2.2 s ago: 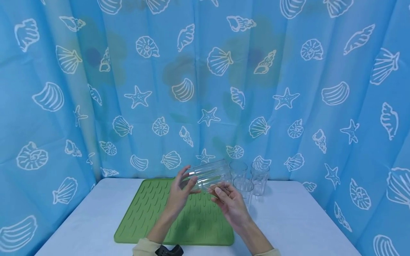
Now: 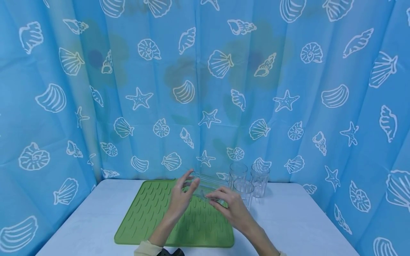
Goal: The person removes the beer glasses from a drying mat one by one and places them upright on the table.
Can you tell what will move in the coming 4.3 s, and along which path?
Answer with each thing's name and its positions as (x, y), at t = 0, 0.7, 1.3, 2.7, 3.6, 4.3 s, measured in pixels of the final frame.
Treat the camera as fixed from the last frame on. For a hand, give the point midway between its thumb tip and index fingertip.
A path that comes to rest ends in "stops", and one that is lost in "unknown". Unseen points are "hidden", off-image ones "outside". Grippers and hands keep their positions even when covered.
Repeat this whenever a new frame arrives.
clear glass beer mug: (210, 188) (210, 187) (212, 184) (238, 176) (271, 182) (265, 202)
left hand: (200, 172) (200, 172) (201, 172) (168, 219) (167, 220) unknown
right hand: (210, 197) (210, 199) (214, 196) (245, 189) (274, 190) (271, 204)

